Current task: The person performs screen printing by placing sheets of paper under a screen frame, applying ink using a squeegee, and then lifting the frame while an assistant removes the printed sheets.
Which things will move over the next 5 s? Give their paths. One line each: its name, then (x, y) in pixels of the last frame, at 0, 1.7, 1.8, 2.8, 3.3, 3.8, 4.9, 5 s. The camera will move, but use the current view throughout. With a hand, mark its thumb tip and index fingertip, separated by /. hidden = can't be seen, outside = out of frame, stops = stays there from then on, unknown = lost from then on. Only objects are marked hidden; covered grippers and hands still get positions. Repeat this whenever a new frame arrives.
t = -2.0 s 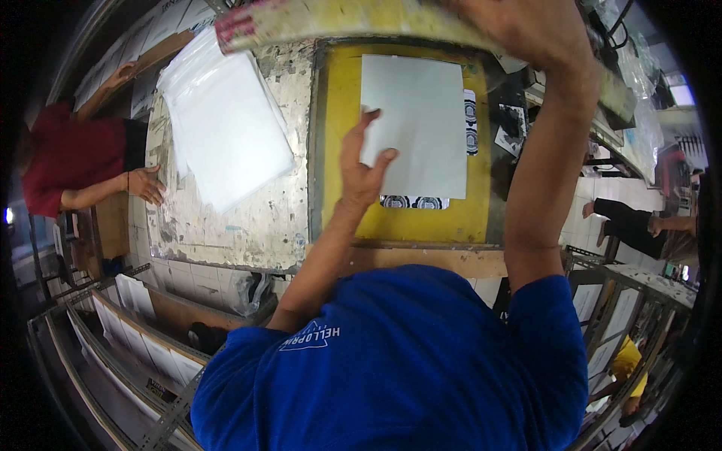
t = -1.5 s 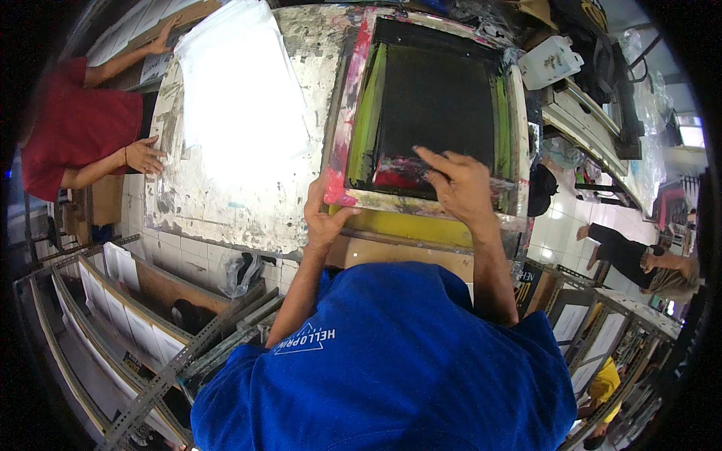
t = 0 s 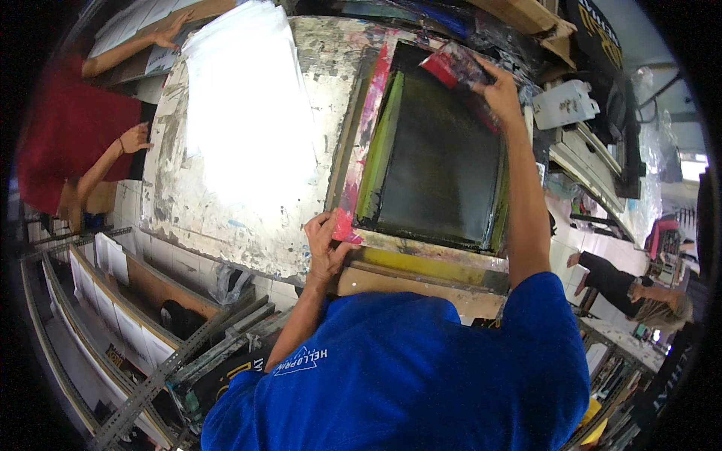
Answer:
paint-stained screen printing frame: (434, 152) (534, 35) (531, 31) (513, 35) (522, 48) (543, 59) (525, 87) (475, 145)
red ink-stained squeegee: (465, 81) hidden hidden outside hidden hidden hidden (494, 143)
white sheet: hidden (384, 129) (373, 128) (154, 102) (154, 102) hidden hidden hidden
white sheet: hidden hidden hidden (253, 111) (339, 155) (435, 146) (454, 173) (454, 173)
left hand: (362, 246)/(340, 212) (289, 90)/(289, 91) (275, 98)/(274, 98) (298, 150)/(293, 145) (358, 181)/(345, 153) (438, 189)/(445, 158) (435, 183)/(396, 117) (380, 207)/(305, 126)
right hand: (471, 84)/(471, 54) outside outside (579, 5)/outside (592, 4)/outside outside (568, 56)/(555, 11) (505, 163)/(512, 115)

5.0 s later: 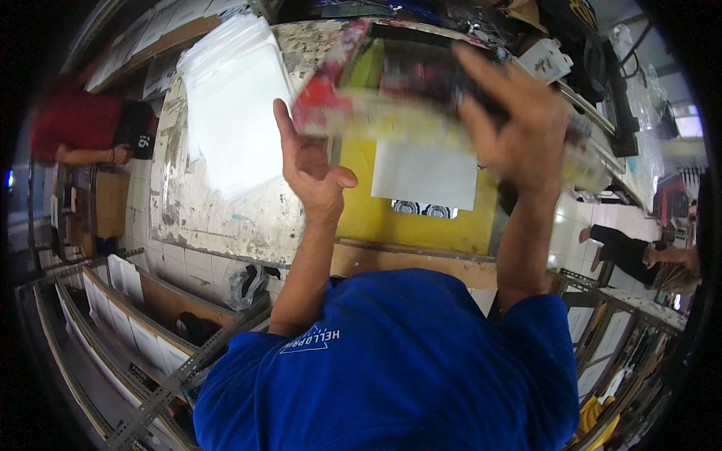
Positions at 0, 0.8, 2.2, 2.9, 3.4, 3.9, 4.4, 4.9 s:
paint-stained screen printing frame: (434, 90) (423, 123) (432, 116) outside outside outside (450, 0) outside
red ink-stained squeegee: (451, 85) (434, 133) (439, 155) hidden hidden outside outside outside
white sheet: (424, 171) (424, 171) (424, 171) (424, 171) (444, 116) (323, 106) (210, 158) (113, 54)
left hand: (359, 163)/(290, 107) (355, 221)/(336, 196) (353, 211)/(328, 184) (374, 68)/(358, 51) (391, 71)/(388, 69) (241, 118)/(241, 118) (201, 164)/(183, 167) (300, 138)/(293, 135)
right hand: (469, 104)/(459, 55) (432, 141)/(419, 107) (441, 161)/(428, 120) outside outside outside outside outside

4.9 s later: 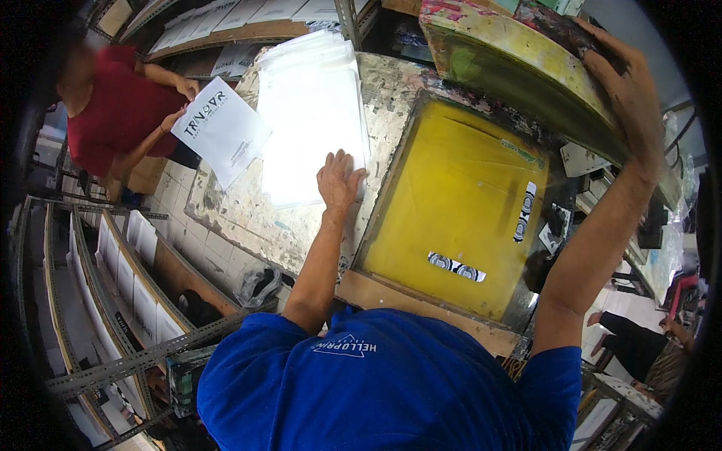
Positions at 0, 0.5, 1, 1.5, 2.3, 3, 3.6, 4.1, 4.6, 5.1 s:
paint-stained screen printing frame: (530, 73) (534, 76) (536, 82) (553, 99) (550, 113) (479, 189) (474, 186) (474, 189) (474, 189) (498, 179)
red ink-stained squeegee: (558, 28) (562, 31) hidden hidden hidden (482, 240) (483, 193) (500, 119) (495, 153) (510, 244)
white sheet: (314, 130) (310, 126) (382, 166) (480, 188) (478, 199) hidden hidden hidden hidden hidden
left hand: (356, 169)/(351, 164) (351, 169)/(347, 165) (410, 210)/(409, 191) (483, 245)/(496, 227) (481, 258)/(495, 240) (397, 261)/(379, 217) (390, 263)/(380, 231) (391, 265)/(379, 234) (393, 265)/(378, 232) (398, 220)/(375, 190)
right hand: (593, 56)/(592, 37) (581, 50)/(576, 27) (577, 49)/(579, 26) (577, 42)/(568, 24) (572, 46)/(564, 28) (474, 240)/(477, 212) (478, 201)/(475, 166) (497, 120)/(491, 93) (490, 155)/(481, 133) (486, 258)/(497, 213)

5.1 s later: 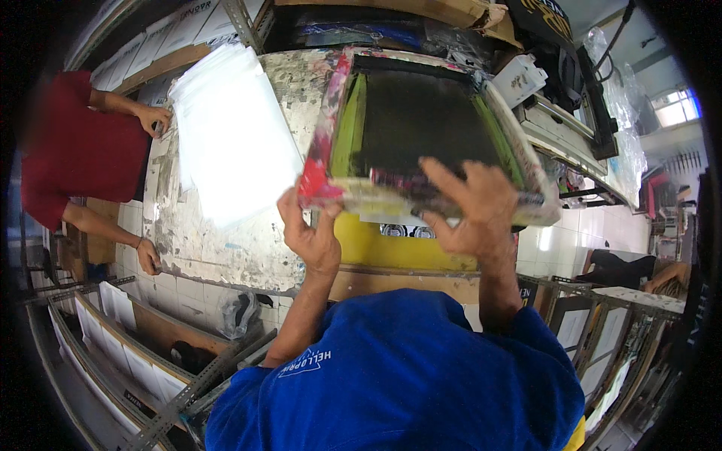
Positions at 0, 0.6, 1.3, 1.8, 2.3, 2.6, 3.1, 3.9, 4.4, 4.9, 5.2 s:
paint-stained screen printing frame: (420, 130) (450, 26) (448, 17) (426, 22) (427, 22) (435, 25) (452, 30) (457, 44) (444, 61) (408, 149) (406, 147)
red ink-stained squeegee: (451, 189) hidden hidden outside outside outside hidden hidden hidden (419, 212) (416, 198)
white sheet: hidden (437, 130) (408, 141) (267, 158) (180, 173) (180, 173) (180, 173) (180, 173) hidden hidden hidden
white sheet: hidden hidden hidden hidden (241, 140) (278, 140) (387, 144) (412, 161) (418, 158) hidden hidden
left hand: (333, 202)/(302, 181) (357, 92)/(348, 80) (329, 96)/(326, 97) (187, 185)/(186, 186) (299, 170)/(291, 163) (323, 174)/(320, 166) (404, 188)/(406, 162) (426, 206)/(431, 180) (376, 164)/(342, 119) (353, 246)/(323, 214) (350, 247)/(327, 220)
right hand: (433, 212)/(427, 163) outside outside outside outside outside outside outside (464, 48)/(457, 9) (411, 213)/(401, 187) (411, 208)/(398, 174)

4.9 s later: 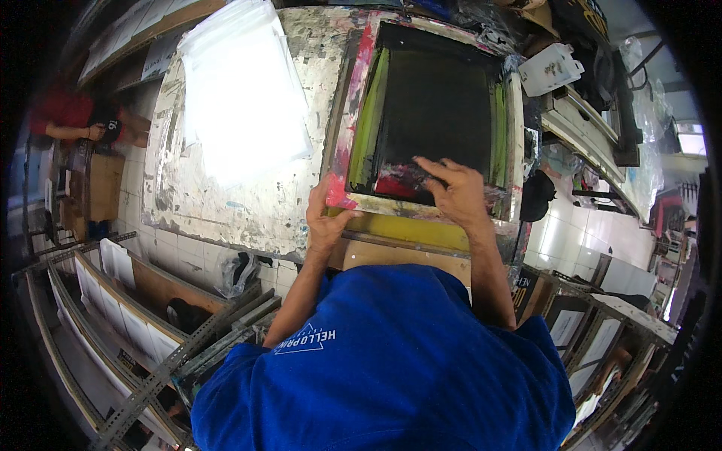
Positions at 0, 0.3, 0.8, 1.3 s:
red ink-stained squeegee: (435, 186) (432, 171) (445, 66) (443, 38)
right hand: (426, 186)/(420, 157) (426, 180)/(416, 143) (441, 73)/(430, 40) (439, 39)/(430, 17)

